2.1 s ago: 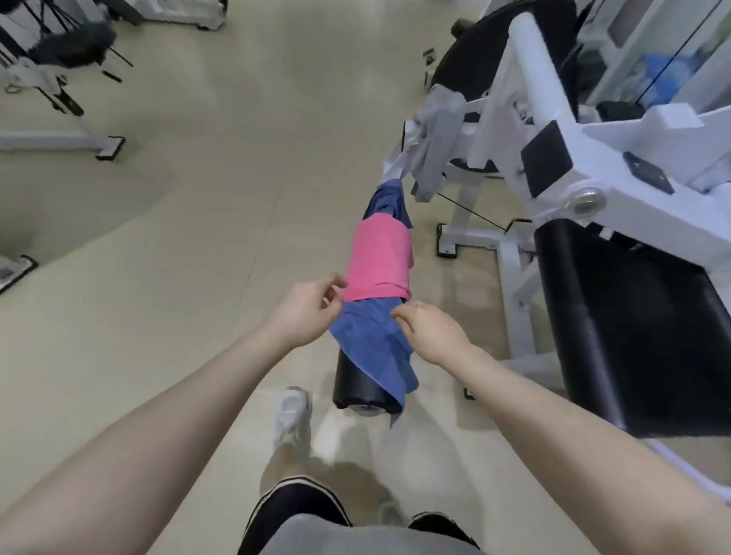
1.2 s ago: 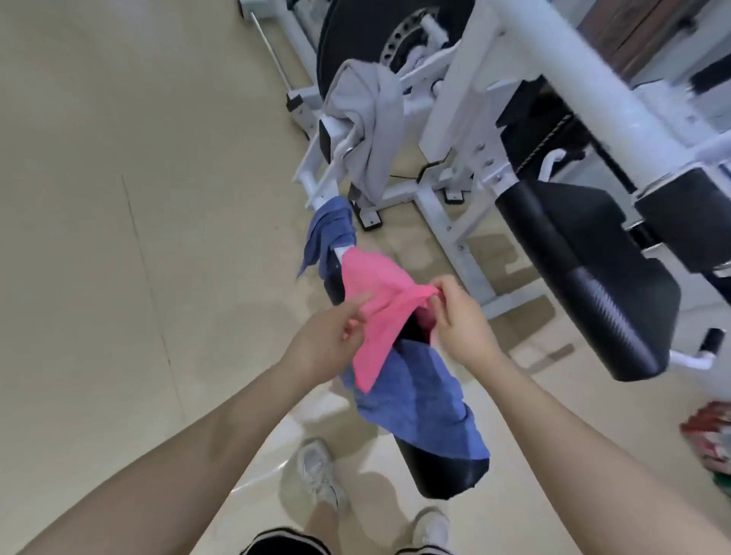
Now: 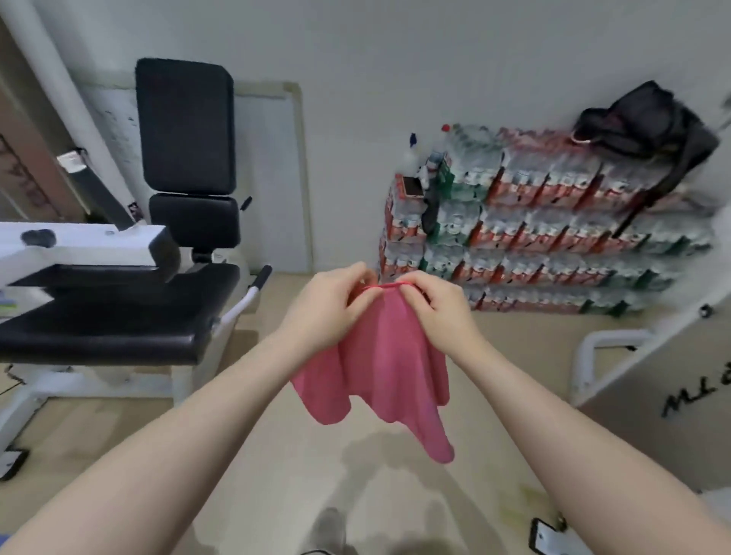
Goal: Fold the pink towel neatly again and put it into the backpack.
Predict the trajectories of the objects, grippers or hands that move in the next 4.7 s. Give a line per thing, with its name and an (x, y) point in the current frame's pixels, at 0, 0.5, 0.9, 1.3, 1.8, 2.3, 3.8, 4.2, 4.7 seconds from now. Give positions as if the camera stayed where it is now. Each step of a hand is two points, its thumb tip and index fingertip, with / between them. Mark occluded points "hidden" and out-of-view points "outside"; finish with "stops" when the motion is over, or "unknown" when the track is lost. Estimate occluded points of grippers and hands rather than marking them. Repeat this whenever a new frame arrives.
pink towel: (383, 360) (509, 203) (526, 171) (545, 148) (519, 129) (517, 136) (536, 141) (502, 153) (493, 143)
left hand: (379, 284)/(371, 282) (499, 153)/(504, 156) (503, 131)/(510, 133) (492, 115)/(494, 119) (483, 77)/(478, 82) (499, 112)/(494, 115) (507, 122)/(504, 125) (454, 137)/(449, 141) (452, 123)/(452, 126)
right hand: (403, 286)/(390, 283) (542, 179)/(528, 176) (571, 164)/(563, 167) (597, 142)/(592, 143) (557, 109)/(555, 117) (543, 125)/(537, 125) (517, 112)/(509, 118) (460, 118)/(454, 125) (450, 121)/(445, 128)

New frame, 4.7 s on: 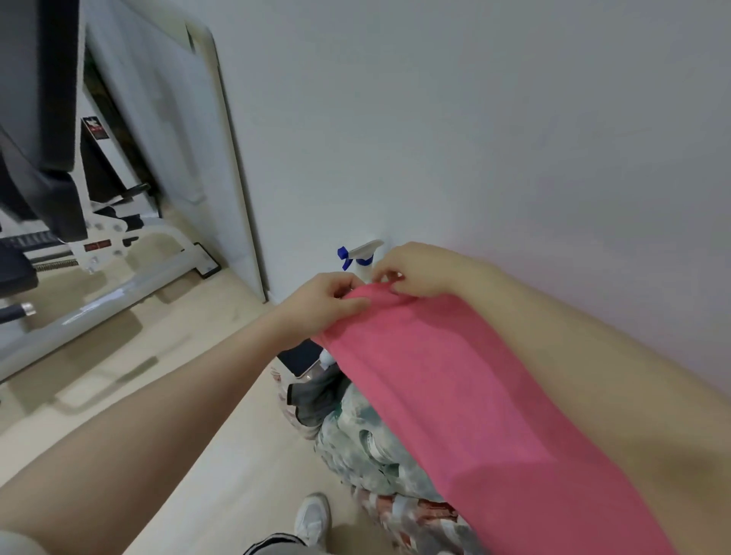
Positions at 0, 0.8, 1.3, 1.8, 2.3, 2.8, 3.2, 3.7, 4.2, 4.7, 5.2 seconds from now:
pink towel: (468, 418) (429, 365) (553, 501) (558, 498) (522, 496) (550, 506) (548, 507) (563, 505) outside outside (521, 453)
left hand: (369, 300)/(370, 305) (281, 220)/(288, 224) (540, 444)/(542, 463) outside (611, 409)/(621, 398) (706, 494)/(721, 491) (697, 482)/(720, 483) (565, 383)/(560, 368) (498, 475)/(494, 496) (459, 384)/(466, 383) (513, 290)/(510, 286)
right hand: (396, 281)/(379, 288) (433, 171)/(412, 167) (615, 338)/(595, 330) (724, 515)/(704, 500) (689, 499)/(701, 521) outside outside outside outside outside (696, 438)/(685, 434)

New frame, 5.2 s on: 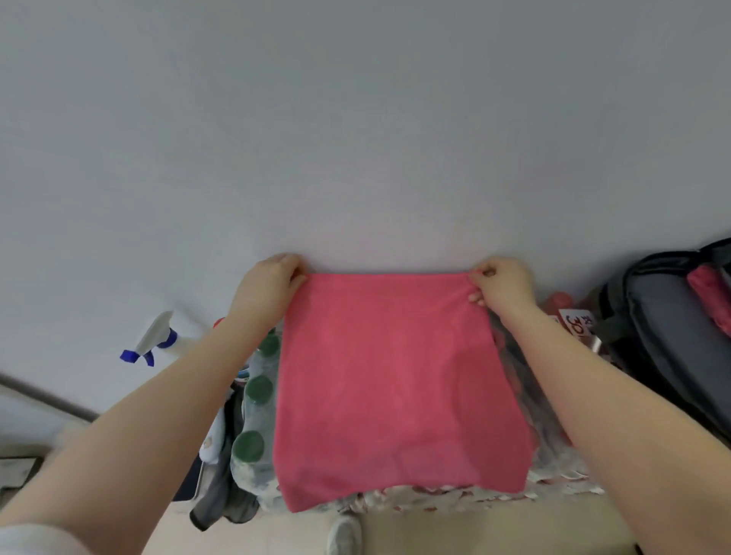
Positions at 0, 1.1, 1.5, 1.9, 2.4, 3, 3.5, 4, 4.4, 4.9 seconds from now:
pink towel: (396, 383) (411, 417) (407, 413) (403, 423) (401, 435) (454, 500) (426, 416) (407, 379) (405, 372) (394, 373)
left hand: (301, 273)/(298, 271) (297, 491)/(284, 458) (310, 494)/(310, 496) (278, 528)/(292, 537) (264, 544)/(261, 528) outside (315, 372)/(324, 390) (321, 318)/(319, 324) (316, 310)/(308, 319) (391, 377)/(367, 318)
right hand: (473, 278)/(466, 281) (537, 442)/(535, 444) (520, 471)/(508, 468) (511, 484)/(503, 493) (516, 500)/(526, 508) (618, 537)/(607, 527) (533, 364)/(534, 372) (483, 322)/(484, 327) (482, 311)/(482, 312) (400, 354)/(399, 312)

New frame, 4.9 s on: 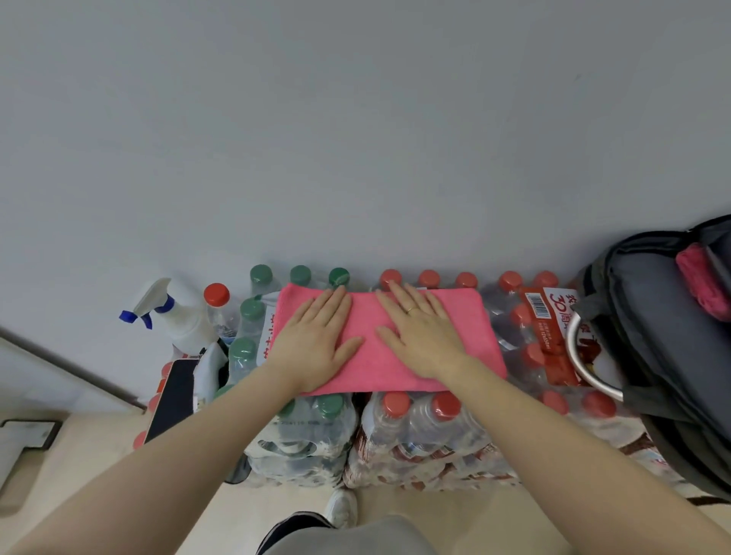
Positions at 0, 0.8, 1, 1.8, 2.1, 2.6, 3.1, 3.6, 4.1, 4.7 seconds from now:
pink towel: (372, 340) (372, 340) (416, 333) (396, 338) (387, 340) (425, 330) (443, 328) (441, 334) (442, 325) (598, 312)
left hand: (362, 338)/(349, 288) (438, 371)/(425, 306) (468, 371)/(459, 309) (371, 292)/(353, 289) (353, 314)/(330, 309) (415, 266)/(415, 276) (456, 342)/(459, 313) (420, 386)/(462, 290) (416, 357)/(440, 302) (624, 275)/(652, 263)
right hand: (379, 322)/(381, 284) (466, 336)/(470, 335) (514, 320)/(512, 328) (435, 295)/(429, 301) (406, 319)/(423, 276) (443, 298)/(440, 279) (460, 339)/(481, 284) (472, 354)/(459, 335) (470, 360)/(463, 340) (653, 274)/(687, 243)

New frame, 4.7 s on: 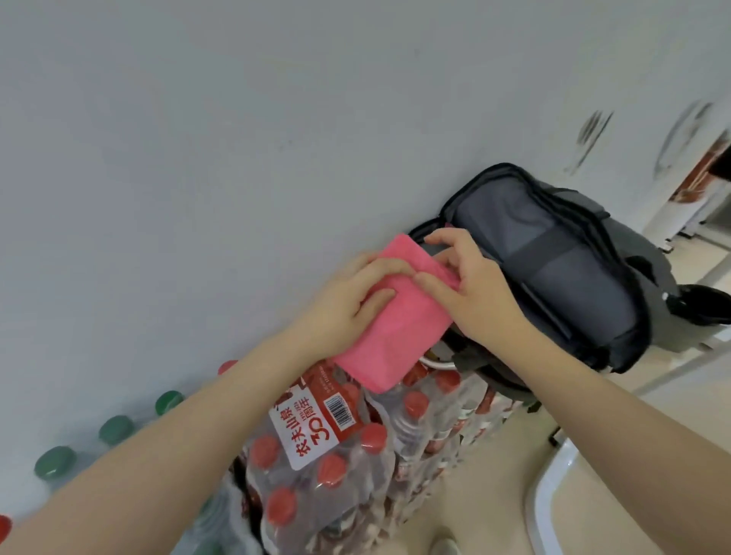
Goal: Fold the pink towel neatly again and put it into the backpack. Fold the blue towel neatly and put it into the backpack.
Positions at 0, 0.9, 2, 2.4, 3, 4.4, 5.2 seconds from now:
pink towel: (397, 318) (485, 291) (533, 262) (503, 277) stops
left hand: (393, 285)/(408, 266) (512, 268)/(525, 235) (536, 284)/(552, 254) (479, 267)/(465, 262) (397, 311)/(377, 320) unknown
right hand: (412, 274)/(421, 241) (544, 237)/(552, 220) (571, 197)/(572, 181) (523, 270)/(531, 240) (426, 284)/(419, 287) unknown

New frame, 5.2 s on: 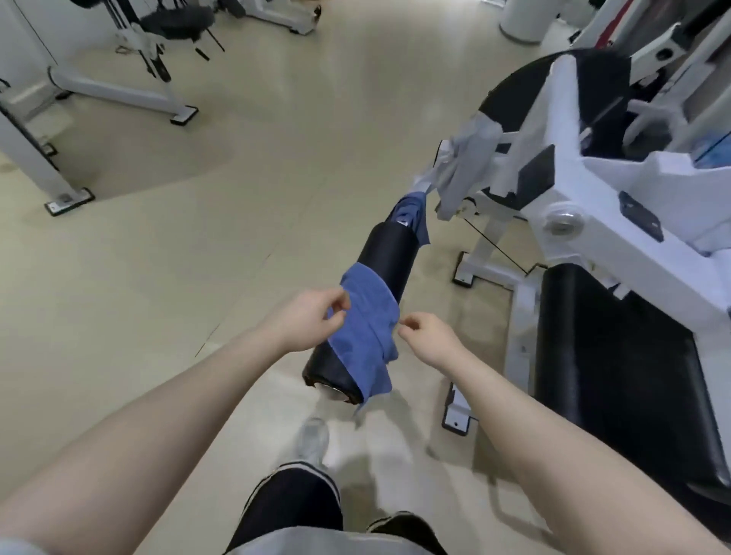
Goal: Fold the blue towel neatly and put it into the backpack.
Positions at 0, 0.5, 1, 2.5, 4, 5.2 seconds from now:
blue towel: (365, 326) (353, 315) (350, 299) hidden hidden hidden
left hand: (342, 309)/(345, 309) (308, 249)/(316, 252) (332, 251)/(340, 255) unknown
right hand: (406, 326)/(406, 328) (379, 280)/(378, 281) (375, 281)/(372, 283) unknown

